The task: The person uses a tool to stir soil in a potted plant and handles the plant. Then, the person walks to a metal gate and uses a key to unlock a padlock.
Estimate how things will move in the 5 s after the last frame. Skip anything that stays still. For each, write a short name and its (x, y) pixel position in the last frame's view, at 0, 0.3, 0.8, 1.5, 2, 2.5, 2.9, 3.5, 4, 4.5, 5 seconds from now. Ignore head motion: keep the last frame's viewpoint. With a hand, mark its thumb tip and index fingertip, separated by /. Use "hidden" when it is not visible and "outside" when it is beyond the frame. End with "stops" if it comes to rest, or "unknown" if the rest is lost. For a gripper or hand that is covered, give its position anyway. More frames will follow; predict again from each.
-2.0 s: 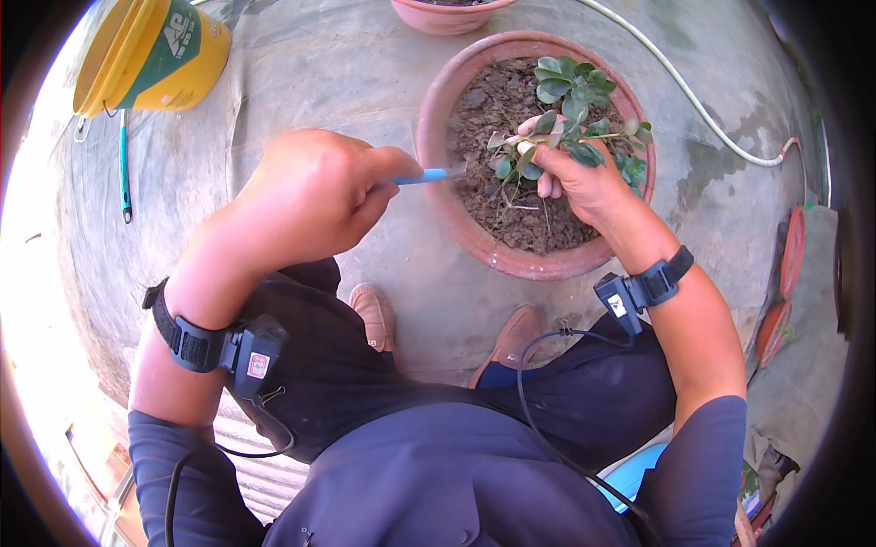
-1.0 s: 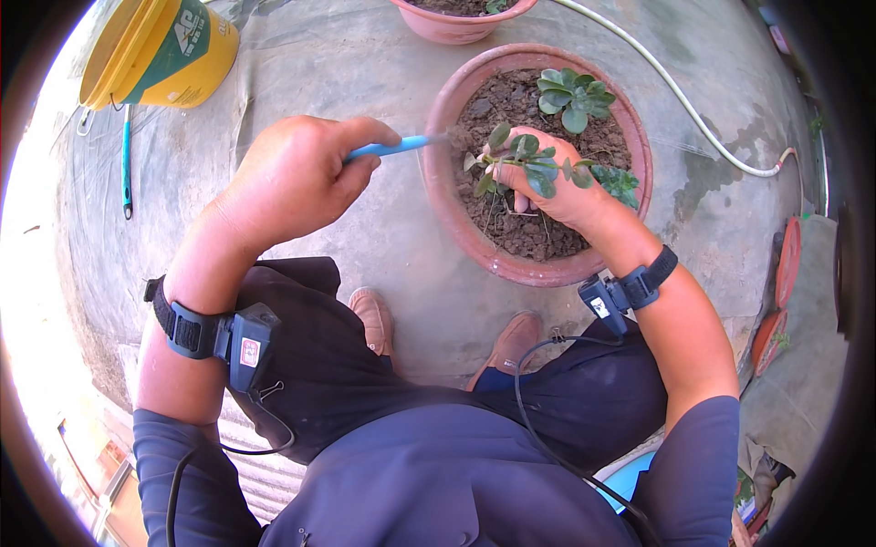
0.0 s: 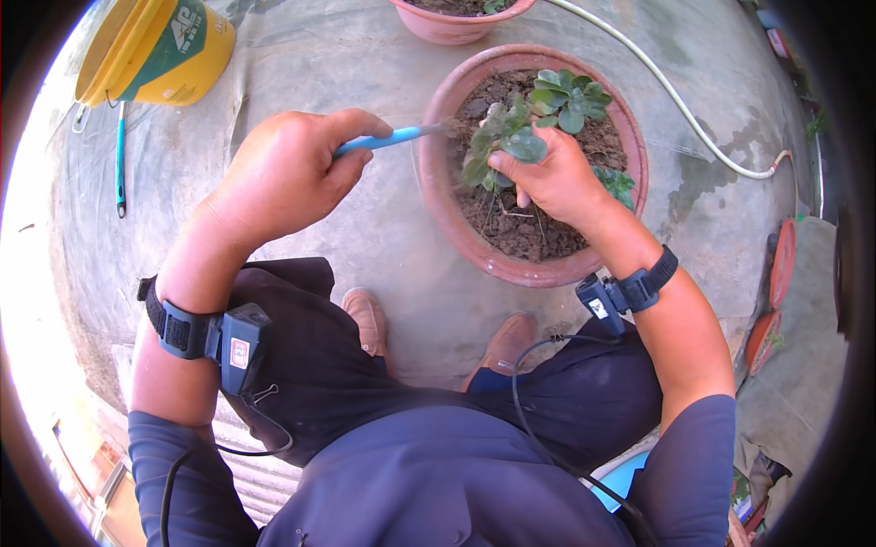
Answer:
small blue-handled garden trowel: (401, 135) (402, 136) (405, 141) (417, 163) (419, 157) (421, 166) (399, 157) (376, 136) (372, 132) (375, 96) (359, 81)
leafy succulent stem: (504, 141) (516, 139) (520, 139) (545, 129) (545, 127) (542, 127) (526, 135) (494, 143) (495, 143) (505, 128) (505, 128)
left hand: (357, 156)/(375, 135) (358, 156)/(377, 134) (361, 158)/(382, 137) (375, 174)/(398, 155) (376, 170)/(399, 148) (378, 178)/(401, 158) (355, 170)/(379, 151) (332, 153)/(351, 134) (335, 151)/(352, 130) (334, 126)/(345, 97) (318, 113)/(327, 88)
right hand: (494, 165)/(489, 135) (505, 159)/(500, 132) (513, 157)/(507, 124) (537, 145)/(525, 126) (536, 138)/(524, 122) (534, 140)/(520, 123) (512, 150)/(501, 130) (496, 156)/(495, 139) (544, 143)/(534, 110) (774, 96)/(767, 60) (690, 164)/(683, 133)

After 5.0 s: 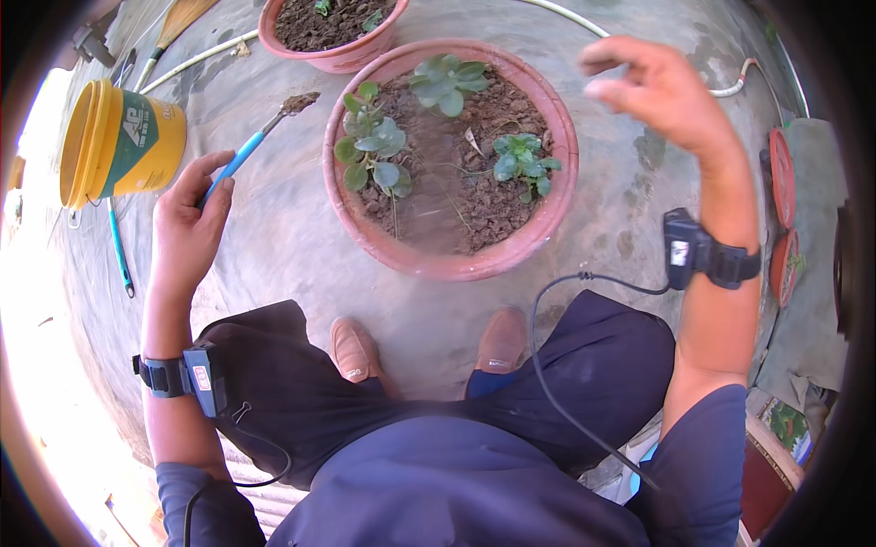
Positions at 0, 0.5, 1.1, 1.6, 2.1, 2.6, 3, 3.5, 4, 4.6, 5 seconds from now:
small blue-handled garden trowel: (250, 145) (251, 143) (244, 149) (243, 152) (238, 151) (338, 196) (368, 220) (367, 229) (356, 233) (365, 247) (357, 241)
left hand: (227, 183)/(229, 160) (228, 181)/(230, 156) (219, 187)/(221, 166) (217, 193)/(218, 170) (212, 191)/(214, 168) (263, 230)/(281, 200) (291, 249)/(311, 219) (294, 260)/(311, 236) (284, 260)/(299, 236) (289, 273)/(306, 252) (273, 267)/(288, 246)
right hand: (598, 93)/(584, 64) (544, 163)/(526, 135) (569, 152)/(547, 122) (554, 100)/(548, 93) (576, 68)/(568, 66) (554, 68)/(547, 55) (448, 218)/(439, 167) (445, 208)/(438, 199) (454, 199)/(449, 200) (419, 243)/(425, 241) (420, 230)/(429, 246)

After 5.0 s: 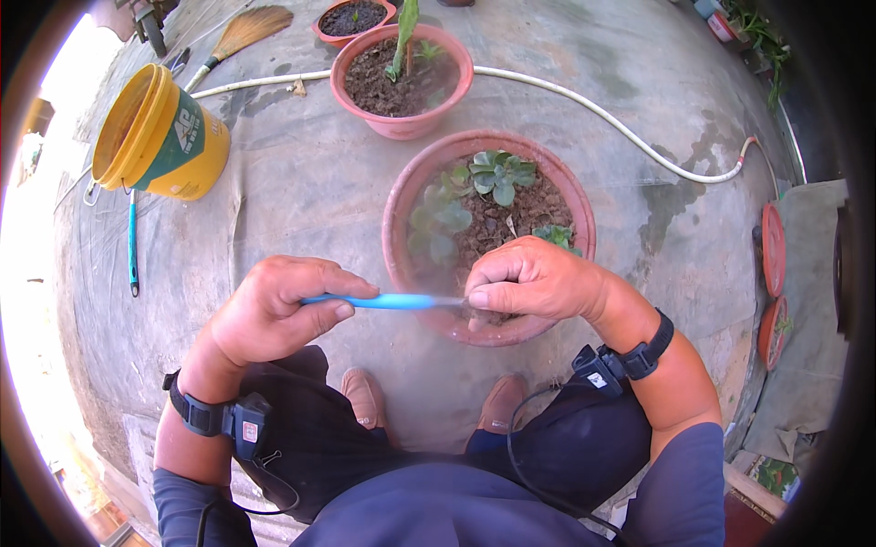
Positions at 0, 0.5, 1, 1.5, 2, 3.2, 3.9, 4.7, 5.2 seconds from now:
small blue-handled garden trowel: (405, 301) (382, 274) (407, 284) (432, 296) (420, 296) (435, 290) stops
left hand: (348, 312)/(369, 296) (309, 292)/(327, 276) (353, 297)/(380, 283) (376, 317)/(400, 281) (322, 269)/(326, 256) unknown
right hand: (480, 300)/(480, 313) (512, 272)/(516, 306) (511, 298)/(511, 291) (510, 282)/(499, 277) (472, 221)/(478, 226) unknown

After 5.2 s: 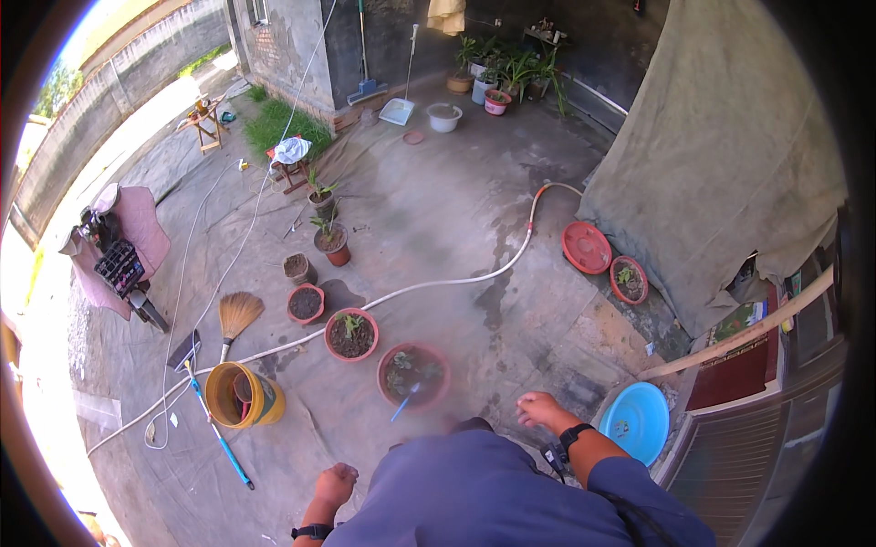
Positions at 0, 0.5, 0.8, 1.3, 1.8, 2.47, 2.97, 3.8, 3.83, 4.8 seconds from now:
left hand: (353, 473)/(354, 476) (354, 471)/(353, 479) (355, 471)/(354, 476) (359, 475)/(358, 477) (363, 479)/(355, 481) (363, 480)/(365, 483) (376, 480)/(372, 490) (407, 501)/(403, 498) (408, 500)/(403, 496) (352, 540)/(356, 539)
right hand: (520, 402)/(516, 406) (513, 403)/(516, 408) (521, 403)/(517, 402) (516, 403)/(516, 406) (518, 402)/(513, 401) (515, 394)/(514, 400) (516, 390)/(516, 395) (481, 440)/(484, 438) (480, 437)/(486, 437) (348, 423)/(356, 423)

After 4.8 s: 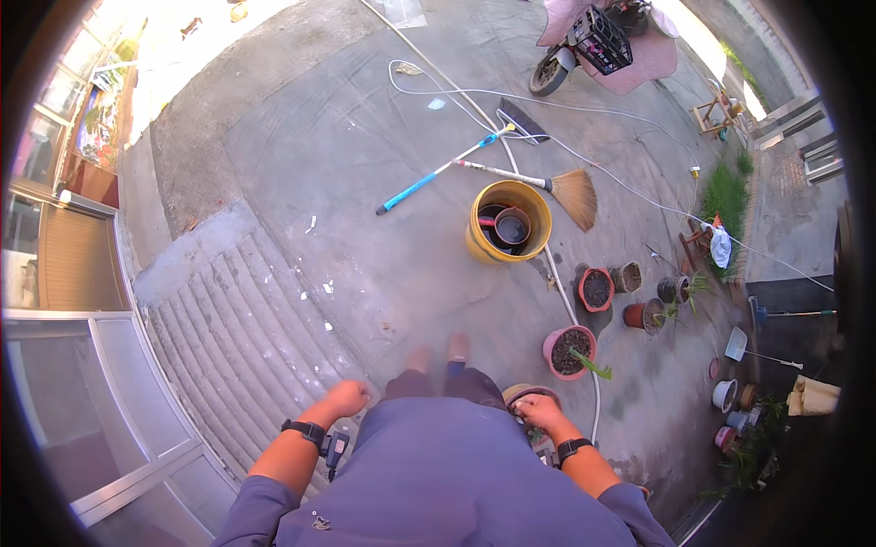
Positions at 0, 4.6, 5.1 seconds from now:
left hand: (368, 401)/(366, 399) outside outside
right hand: (518, 405)/(515, 408) outside outside/(634, 1)

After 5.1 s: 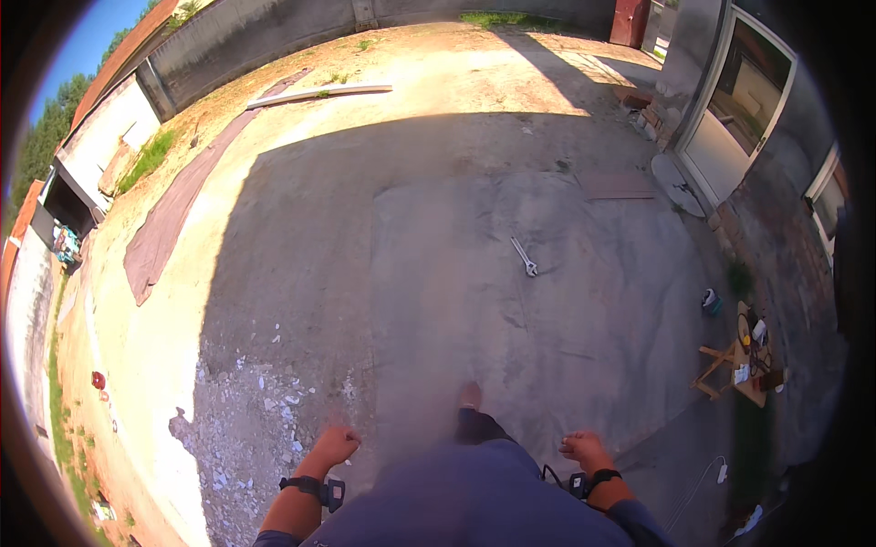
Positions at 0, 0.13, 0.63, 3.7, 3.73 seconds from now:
left hand: (356, 446)/(357, 444) (360, 427)/(360, 426) (396, 256)/(393, 262) (544, 37)/(542, 38) (545, 37)/(544, 38)
right hand: (566, 439)/(566, 440) (563, 381)/(563, 385) (556, 254)/(554, 258) (591, 51)/(591, 52) (592, 52)/(592, 53)

